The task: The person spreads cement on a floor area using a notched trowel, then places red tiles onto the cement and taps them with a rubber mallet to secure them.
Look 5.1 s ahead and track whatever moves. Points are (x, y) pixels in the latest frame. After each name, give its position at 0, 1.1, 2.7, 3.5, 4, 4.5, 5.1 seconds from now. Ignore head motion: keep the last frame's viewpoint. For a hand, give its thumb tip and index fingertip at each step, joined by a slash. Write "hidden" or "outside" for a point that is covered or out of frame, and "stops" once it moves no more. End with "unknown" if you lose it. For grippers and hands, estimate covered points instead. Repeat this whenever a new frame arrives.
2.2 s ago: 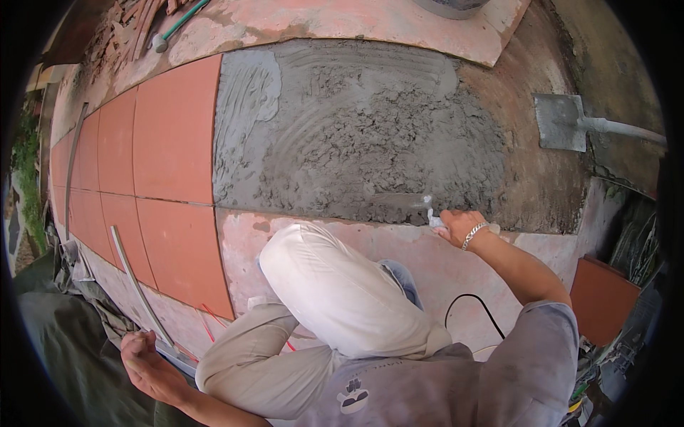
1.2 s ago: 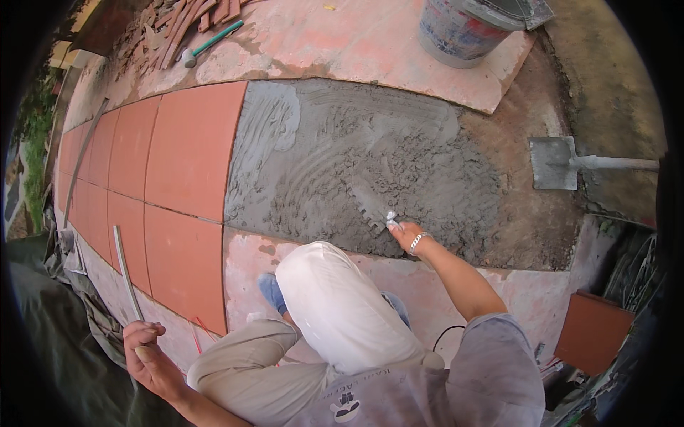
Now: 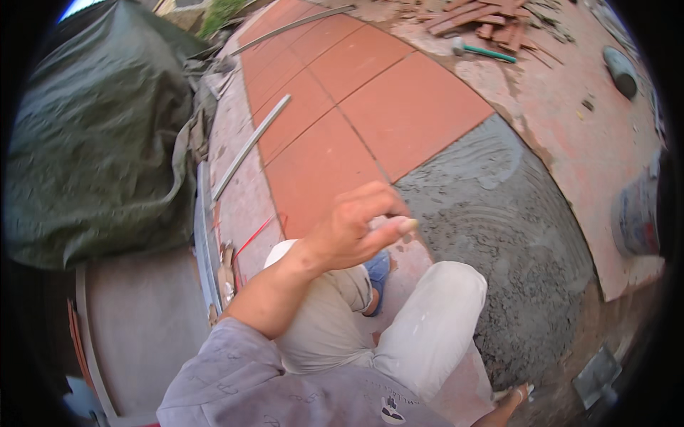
notched trowel: (529, 392) hidden hidden outside stops
pack of red tiles: hidden (218, 408) (203, 426) (217, 409) (215, 394) (217, 387) (214, 388)
printed cardboard edge wrapping: hidden (248, 426) outside (236, 407) (245, 389) (247, 380) (242, 381)
red plastic strap: hidden (207, 415) hidden hidden (254, 402) (259, 388) (219, 394)
left hand: (404, 225)/(400, 220) (214, 412)/(200, 415) (214, 418)/(206, 420) outside/(203, 426) (214, 403)/(217, 402) (221, 396)/(223, 394) (215, 395)/(213, 391)
right hand: (538, 376)/(531, 384) (463, 193)/(470, 185) (195, 406)/(193, 399) (205, 399)/(190, 395) (198, 397)/(185, 391) (197, 394)/(183, 388) (195, 389)/(182, 382)

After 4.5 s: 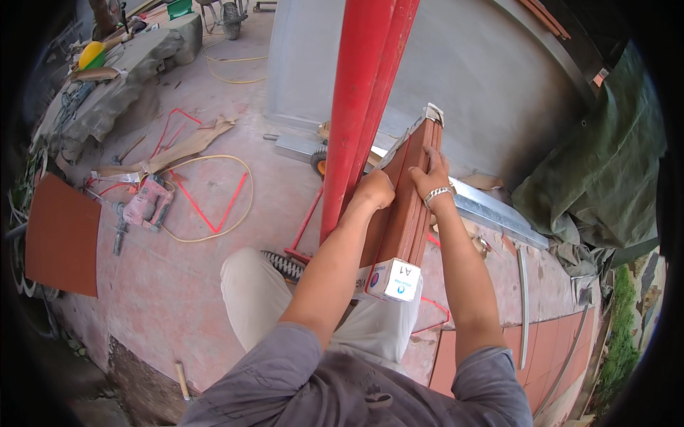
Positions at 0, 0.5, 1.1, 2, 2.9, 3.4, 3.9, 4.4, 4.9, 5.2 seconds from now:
pack of red tiles: (404, 208) (407, 211) (406, 206) (415, 208) (416, 222) (404, 228) (406, 229) (410, 230) (410, 232) (407, 224)
printed cardboard edge wrapping: (394, 280) (399, 283) (401, 280) (397, 289) (414, 297) (404, 317) (412, 325) (420, 325) (420, 327) (413, 323)
red plastic strap: (373, 272) (397, 210) (401, 203) (400, 192) (386, 231) (385, 249) (382, 246) (389, 247) (389, 245) (388, 240)
left hand: (387, 194)/(386, 193) (400, 209)/(402, 198) (404, 199)/(397, 192) (400, 163)/(394, 165) (397, 158)/(400, 164) (346, 241)/(344, 241) (341, 243)/(341, 246) (346, 242)/(345, 244) (345, 240)/(339, 241) (344, 239)/(345, 234)
right hand: (413, 170)/(428, 146) (421, 175)/(437, 153) (422, 176)/(435, 154) (421, 177)/(437, 154) (436, 185)/(449, 165) (436, 188)/(449, 167) (440, 189)/(452, 168) (445, 195)/(456, 174) stops

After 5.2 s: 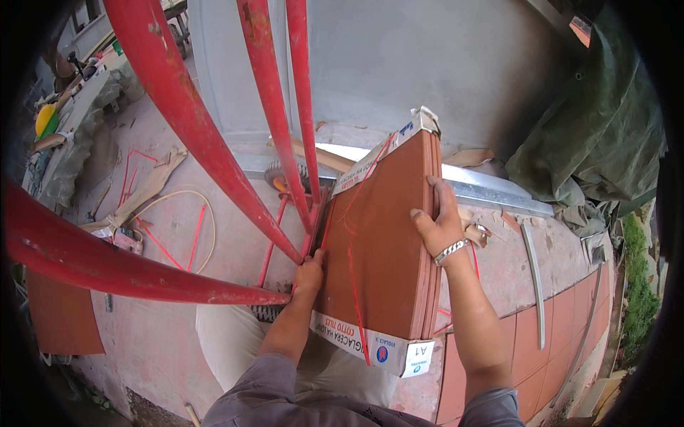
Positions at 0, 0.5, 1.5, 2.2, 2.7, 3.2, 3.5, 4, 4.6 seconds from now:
pack of red tiles: (383, 240) (379, 238) (377, 240) (384, 242) (347, 226) (312, 220) (315, 211) (314, 189) (315, 187)
printed cardboard edge wrapping: (404, 355) (397, 346) (394, 348) (405, 353) (321, 336) (307, 324) hidden hidden hidden
red plastic strap: (354, 278) (351, 279) (348, 277) (348, 282) hidden hidden hidden hidden (357, 198)
left hand: (319, 261)/(320, 256) (320, 257)/(319, 256) (319, 257)/(320, 257) (332, 262)/(327, 260) (339, 323)/(336, 286) (334, 349)/(313, 300) (322, 332)/(306, 296) (327, 337)/(308, 304) (318, 342)/(307, 310)
right hand: (417, 213)/(432, 180) (413, 214)/(430, 180) (412, 215)/(431, 180) (419, 212)/(436, 184) (379, 179)/(398, 160) (323, 138)/(346, 132) (343, 99)/(335, 100) (362, 91)/(340, 96) (367, 110)/(372, 111)

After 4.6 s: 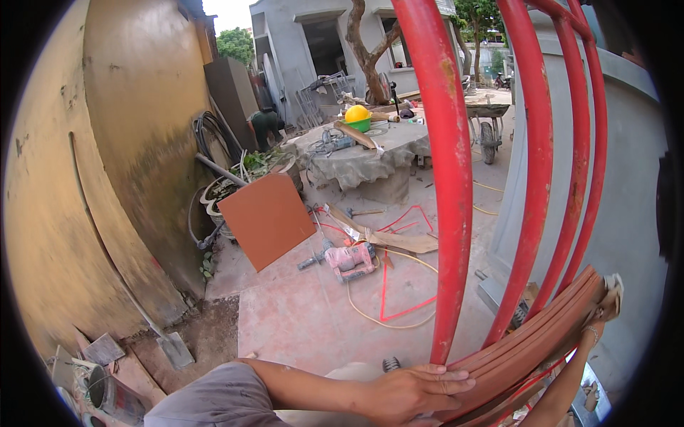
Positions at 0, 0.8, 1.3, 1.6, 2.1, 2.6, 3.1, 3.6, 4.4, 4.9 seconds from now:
pack of red tiles: (524, 347) (510, 355) (498, 363) (509, 362) (443, 417) (513, 342) (504, 358) outside stops
large red tile: hidden hidden hidden hidden hidden (528, 377) (519, 406) (519, 403) (498, 391) (513, 409)
printed cardboard edge wrapping: hidden (415, 423) (337, 425) (382, 385) (361, 388) (333, 389) stops
left hand: (435, 425)/(456, 404) (419, 414)/(453, 405) (362, 402)/(384, 377) (413, 339)/(419, 325) (354, 383)/(380, 365) outside/(450, 406) outside/(478, 394) (574, 370)/(577, 339) (559, 349)/(560, 342) (592, 378)/(589, 368)
right hand: (599, 306)/(601, 310) (405, 425)/(445, 412) outside/(449, 417) (450, 387)/(476, 364) (459, 396)/(480, 376) (450, 401)/(493, 388) (466, 425)/(502, 419) (467, 412)/(494, 409) (434, 416)/(421, 411) outside/(422, 419)

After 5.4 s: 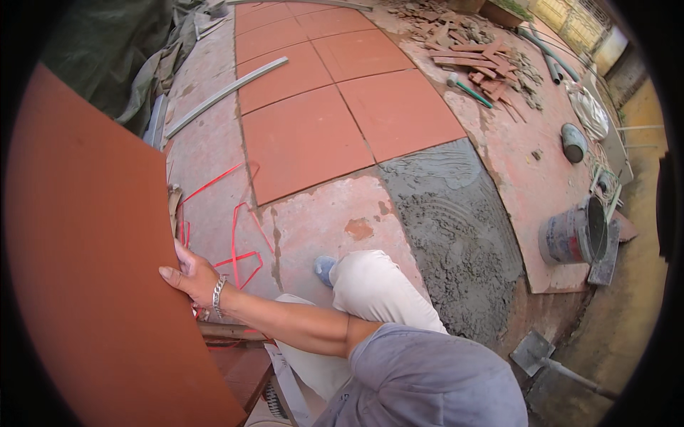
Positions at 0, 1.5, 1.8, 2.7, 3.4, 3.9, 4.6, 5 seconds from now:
notched trowel: (455, 381) (455, 381) (455, 381) hidden (456, 384) (462, 377) (508, 301) (477, 172)
large red tile: (96, 267) (455, 96) (392, 76) (351, 190) (326, 187) (318, 180) (330, 183) (322, 189)
right hand: (164, 270)/(163, 236) (513, 200)/(497, 172) (434, 197)/(419, 187) (465, 291)/(460, 290) (451, 385)/(457, 391) (453, 381)/(454, 387) (493, 303)/(496, 307) (477, 184)/(482, 183)

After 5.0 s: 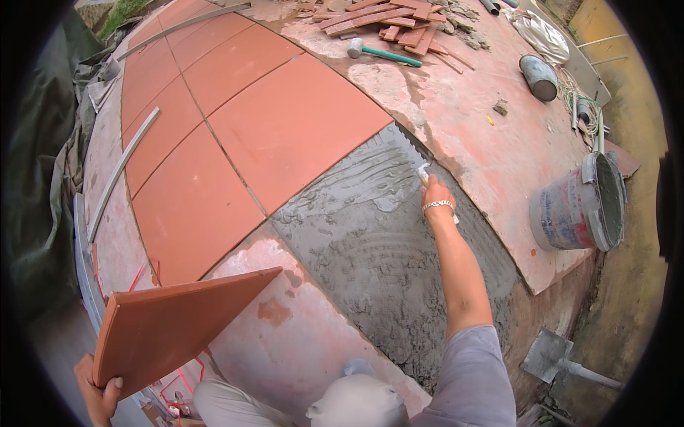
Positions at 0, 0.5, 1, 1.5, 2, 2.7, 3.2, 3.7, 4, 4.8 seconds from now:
notched trowel: (422, 168) (402, 150) (374, 166) (296, 216) (264, 248) (299, 251) (211, 235) (190, 221) (282, 171) (397, 135)
large red tile: (176, 326) (176, 326) (170, 325) (169, 324) (164, 319) (161, 312) (164, 314) (170, 323) stops
left hand: (121, 380)/(107, 367) (119, 381)/(105, 357) (117, 377)/(106, 361) (116, 378)/(106, 370) (118, 377)/(105, 372) (116, 375)/(105, 365) (118, 375)/(107, 371) (123, 382)/(111, 377) (124, 382)/(111, 378) (119, 374)/(108, 351)
right hand: (426, 189)/(433, 184) (419, 180)/(427, 174) (407, 200)/(414, 191) (365, 243)/(370, 231) (340, 265)/(342, 253) (391, 247)/(382, 237) (352, 219)/(361, 210) (316, 199)/(335, 186) (360, 161)/(377, 151) (430, 147)/(442, 151)

